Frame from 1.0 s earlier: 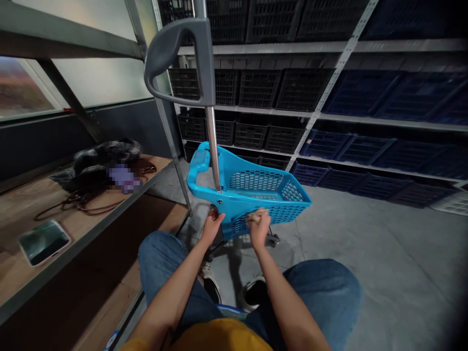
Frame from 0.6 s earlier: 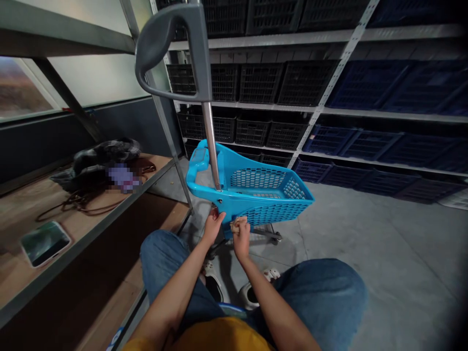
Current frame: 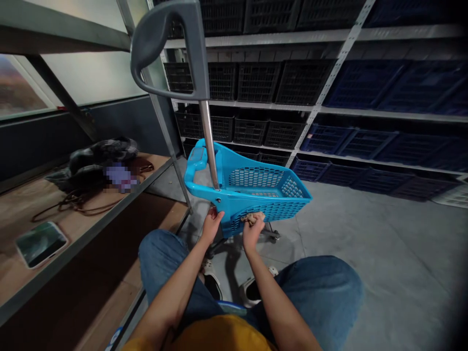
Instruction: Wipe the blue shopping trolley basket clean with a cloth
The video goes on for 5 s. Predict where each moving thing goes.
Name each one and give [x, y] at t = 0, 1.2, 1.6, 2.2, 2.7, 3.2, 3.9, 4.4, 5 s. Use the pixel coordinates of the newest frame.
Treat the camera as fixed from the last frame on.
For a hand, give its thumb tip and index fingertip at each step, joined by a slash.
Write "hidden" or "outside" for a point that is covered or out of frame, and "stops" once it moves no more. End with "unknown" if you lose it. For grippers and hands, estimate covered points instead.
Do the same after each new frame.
small beige cloth: [252, 217] [238, 221] [247, 216] [248, 218] [255, 217] [234, 220] [218, 215] [214, 211] [202, 189]
right hand: [248, 222]/[250, 217] [238, 227]/[234, 220] [245, 223]/[244, 216] [245, 222]/[246, 216] [251, 221]/[252, 217] [235, 225]/[233, 217] [219, 217]/[214, 209] [214, 211]/[208, 206] [206, 198]/[201, 189]

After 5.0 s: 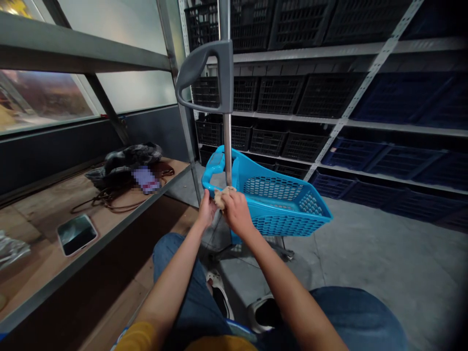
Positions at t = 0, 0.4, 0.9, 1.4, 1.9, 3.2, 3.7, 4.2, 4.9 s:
small beige cloth: [222, 198] [227, 193] [226, 194] [224, 200] [244, 202] [230, 190] [234, 190] [229, 201] [234, 229]
left hand: [208, 189]/[218, 192] [211, 189]/[222, 190] [211, 189]/[224, 191] [210, 190]/[224, 192] [209, 190]/[223, 190] [210, 191]/[221, 190] [209, 191]/[222, 191] [211, 193]/[224, 195] [216, 196]/[228, 198]
right hand: [225, 207]/[222, 198] [228, 203]/[225, 194] [230, 207]/[223, 198] [230, 210]/[223, 202] [243, 208]/[240, 199] [230, 204]/[227, 190] [234, 207]/[230, 195] [234, 214]/[230, 208] [236, 229]/[233, 228]

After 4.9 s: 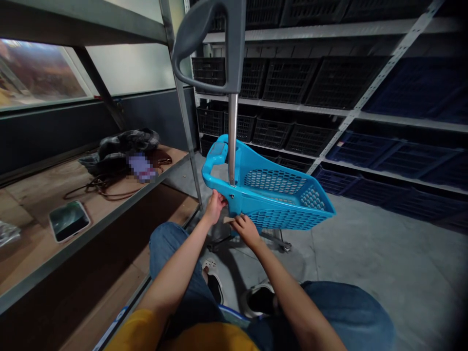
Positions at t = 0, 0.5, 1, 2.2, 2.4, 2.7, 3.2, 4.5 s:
blue shopping trolley: [265, 194] [266, 194] [266, 194] [268, 195] [270, 195] [271, 196] [270, 196] [276, 197]
small beige cloth: [230, 221] [230, 226] [232, 233] [237, 186] [240, 187] [219, 183] [216, 178] [223, 204]
left hand: [214, 188]/[225, 190] [220, 189]/[227, 193] [227, 200]/[231, 201] [209, 192]/[223, 194] [202, 177]/[214, 177] [206, 176]/[215, 179] [212, 165]/[211, 160] [219, 169]/[217, 163]
right hand: [233, 222]/[230, 220] [233, 228]/[232, 226] [234, 236]/[233, 233] [239, 199]/[233, 188] [234, 199]/[229, 191] [220, 199]/[214, 191] [214, 196]/[208, 189] [229, 205]/[224, 199]

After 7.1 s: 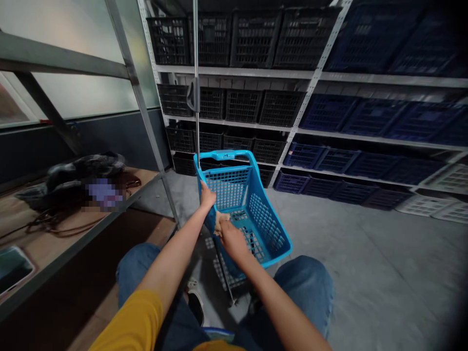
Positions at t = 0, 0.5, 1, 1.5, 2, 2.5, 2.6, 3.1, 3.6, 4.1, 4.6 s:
blue shopping trolley: [243, 216] [222, 243] [223, 241] stops
small beige cloth: [221, 222] [246, 190] [240, 187] [217, 183] [228, 185] [222, 182] [231, 182] [200, 183] [221, 183] [245, 190] [225, 185]
right hand: [221, 234]/[217, 223] [245, 190]/[249, 185] [239, 193]/[239, 184] [221, 189]/[217, 184] [225, 185]/[225, 187] [222, 186]/[219, 183] [231, 186]/[229, 182] [208, 188]/[203, 187] [232, 192]/[225, 183] [251, 193]/[246, 190] [232, 188]/[228, 185]

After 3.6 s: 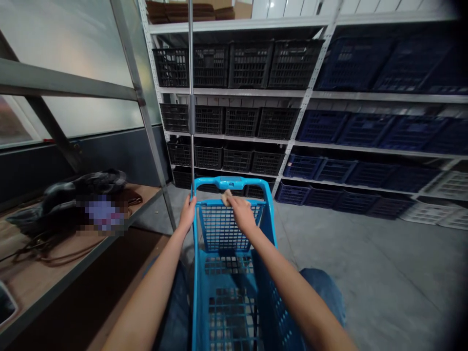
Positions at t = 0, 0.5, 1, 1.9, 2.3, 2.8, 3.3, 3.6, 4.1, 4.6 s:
small beige cloth: [227, 198] [252, 204] [231, 200] [204, 215] [200, 214] [202, 214] [202, 213] [203, 225] [203, 224] [205, 218]
right hand: [239, 207]/[231, 197] [258, 207]/[253, 205] [239, 202]/[234, 200] [205, 219]/[202, 217] [202, 216]/[198, 212] [204, 219]/[199, 215] [205, 217]/[201, 212] [206, 227]/[201, 222] [204, 226]/[200, 224] [205, 221]/[202, 217]

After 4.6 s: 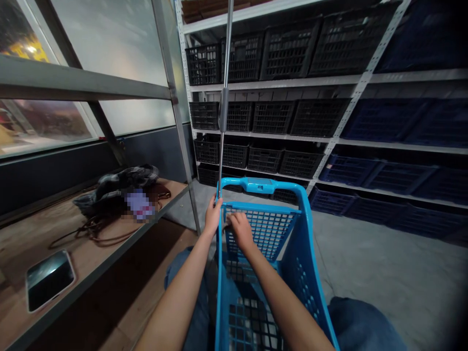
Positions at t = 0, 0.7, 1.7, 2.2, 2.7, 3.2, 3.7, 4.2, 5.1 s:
small beige cloth: [229, 220] [227, 222] [230, 223] [231, 222] [229, 224] [228, 234] [229, 237] [233, 221] [249, 216]
left hand: [221, 199]/[219, 194] [221, 198]/[219, 194] [221, 198]/[220, 194] [221, 198]/[219, 194] [221, 197]/[219, 194] [221, 197]/[219, 194] [222, 199]/[212, 191] [240, 202]/[243, 200] [241, 201]/[240, 203]
right hand: [229, 224]/[226, 219] [230, 224]/[225, 219] [238, 225]/[232, 216] [240, 223]/[233, 215] [235, 226]/[230, 218] [233, 234]/[229, 229] [234, 235]/[231, 232] [241, 223]/[235, 217] [260, 223]/[257, 216]

